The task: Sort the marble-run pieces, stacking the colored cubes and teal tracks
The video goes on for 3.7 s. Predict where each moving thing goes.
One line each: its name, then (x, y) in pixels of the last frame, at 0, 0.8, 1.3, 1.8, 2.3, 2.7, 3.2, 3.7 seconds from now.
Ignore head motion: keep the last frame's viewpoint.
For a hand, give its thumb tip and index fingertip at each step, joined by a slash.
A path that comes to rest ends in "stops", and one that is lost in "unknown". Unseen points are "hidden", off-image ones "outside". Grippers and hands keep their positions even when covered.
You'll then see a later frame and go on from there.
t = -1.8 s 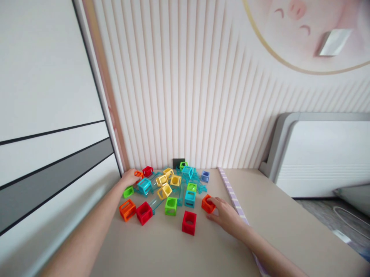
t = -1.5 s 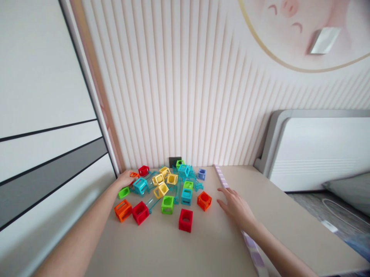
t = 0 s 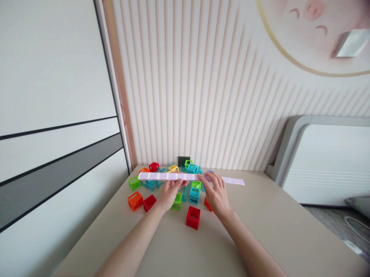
lilac snake twist puzzle: (191, 178) (203, 184) (204, 185) (202, 185) (200, 186) (203, 191) (201, 196) (200, 206)
left hand: (181, 178)/(182, 175) (188, 186)/(188, 183) (188, 187)/(191, 186) (185, 187)/(187, 186) (178, 182)/(183, 184) (180, 183)/(185, 192) (192, 194)/(195, 196) (192, 193)/(193, 207)
right hand: (208, 185)/(198, 176) (215, 183)/(209, 178) (215, 184)/(208, 179) (215, 186)/(210, 181) (212, 188)/(205, 183) (214, 191)/(206, 188) (214, 182)/(209, 178) (214, 188)/(205, 181)

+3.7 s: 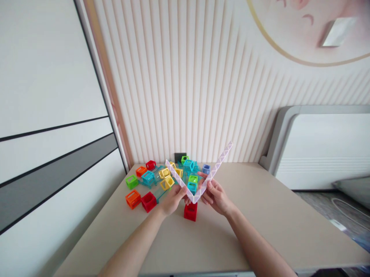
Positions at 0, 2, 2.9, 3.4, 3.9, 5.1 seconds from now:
lilac snake twist puzzle: (195, 199) (197, 187) (189, 182) (193, 184) (192, 187) (208, 198)
left hand: (188, 187)/(189, 200) (190, 183)/(187, 184) (180, 176)/(178, 173) (181, 177)/(183, 173) (176, 173)/(179, 177) (185, 181)/(184, 180)
right hand: (208, 181)/(200, 175) (197, 190)/(192, 182) (194, 200)/(189, 196) (196, 199)/(192, 193) (194, 209)/(188, 208) (219, 196)/(218, 195)

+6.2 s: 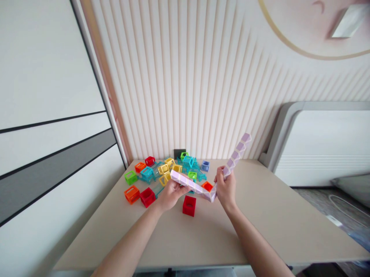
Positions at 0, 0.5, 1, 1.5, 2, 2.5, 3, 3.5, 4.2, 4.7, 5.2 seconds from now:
lilac snake twist puzzle: (212, 195) (211, 196) (210, 190) (210, 199) (204, 199) (201, 199) (203, 178) (204, 191) (198, 183) (187, 179) (189, 184)
left hand: (190, 188)/(187, 181) (188, 187)/(190, 181) (188, 185)/(187, 182) (194, 193)/(191, 191) (197, 191)/(191, 198) (197, 198)/(194, 202) (191, 185)/(191, 176) (184, 186)/(179, 195) (183, 186)/(182, 192) (185, 184)/(186, 179) (186, 182)/(182, 182)
right hand: (218, 168)/(218, 172) (214, 169)/(213, 172) (212, 169)/(210, 169) (205, 175)/(204, 172) (207, 178)/(205, 172) (203, 185)/(200, 180) (212, 173)/(206, 172) (217, 181)/(219, 167) (210, 176)/(211, 172) (193, 187)/(196, 192) (194, 208)/(200, 205)

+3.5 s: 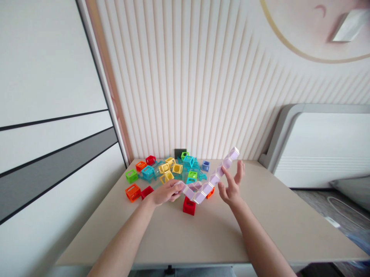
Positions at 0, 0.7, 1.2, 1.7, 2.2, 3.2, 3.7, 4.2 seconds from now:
lilac snake twist puzzle: (203, 190) (198, 182) (188, 179) (189, 183) (190, 173) (197, 186) (195, 184) (194, 182)
left hand: (184, 185)/(179, 194) (184, 185)/(182, 191) (186, 182)/(186, 179) (186, 181)/(182, 181) (185, 180)/(190, 177) (188, 181)/(188, 191) (185, 173)/(186, 169) (180, 173)/(185, 170)
right hand: (217, 181)/(219, 167) (210, 175)/(211, 172) (193, 186)/(196, 191) (194, 206)/(199, 204) (197, 169)/(203, 183) (204, 174)/(204, 181) (207, 172)/(205, 178) (199, 177)/(196, 185)

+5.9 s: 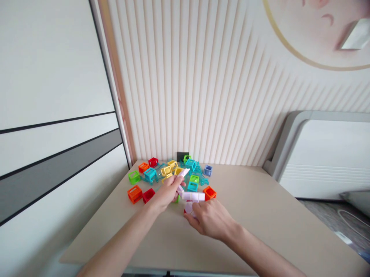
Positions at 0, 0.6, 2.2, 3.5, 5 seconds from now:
lilac snake twist puzzle: (190, 195) (194, 189) (196, 193) (188, 199) (183, 164)
left hand: (184, 174)/(183, 182) (182, 171)/(186, 179) (180, 193)/(188, 192) (185, 183)/(191, 188) (164, 168)/(166, 166)
right hand: (189, 211)/(198, 216) (207, 174)/(207, 191) (193, 180)/(192, 190) (203, 203)/(193, 195) (187, 164)/(187, 160)

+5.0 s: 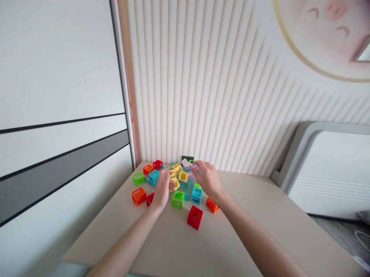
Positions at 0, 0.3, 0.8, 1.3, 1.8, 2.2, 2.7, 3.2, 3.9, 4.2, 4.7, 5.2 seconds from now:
orange cube: (213, 205) (213, 205) (213, 205) (213, 205) (213, 204) (214, 203) (214, 203) (214, 203) (214, 203) (214, 203) (216, 202) (217, 194)
lilac snake twist puzzle: (191, 168) (183, 160) (176, 164) stops
red cube: (195, 217) (195, 217) (195, 217) (196, 214) (194, 205) stops
left hand: (170, 172)/(172, 170) (178, 186)/(180, 187) (187, 203)/(191, 197) (194, 219)/(200, 203) (189, 207)/(193, 203) (173, 189)/(175, 190) (177, 196)/(180, 196) (177, 196)/(179, 199) (178, 196)/(179, 199) (178, 197)/(179, 199) (177, 197)/(178, 200) (176, 195)/(179, 195)
right hand: (193, 168)/(193, 165) (181, 156)/(185, 157) (203, 166)/(202, 167) (218, 190)/(214, 190) (213, 197)/(209, 192) (221, 188)/(215, 191) (217, 192)/(215, 195) (216, 193)/(214, 196) (218, 190)/(213, 192) (214, 194)/(212, 192) (215, 196)/(213, 191) (219, 189)/(217, 183)

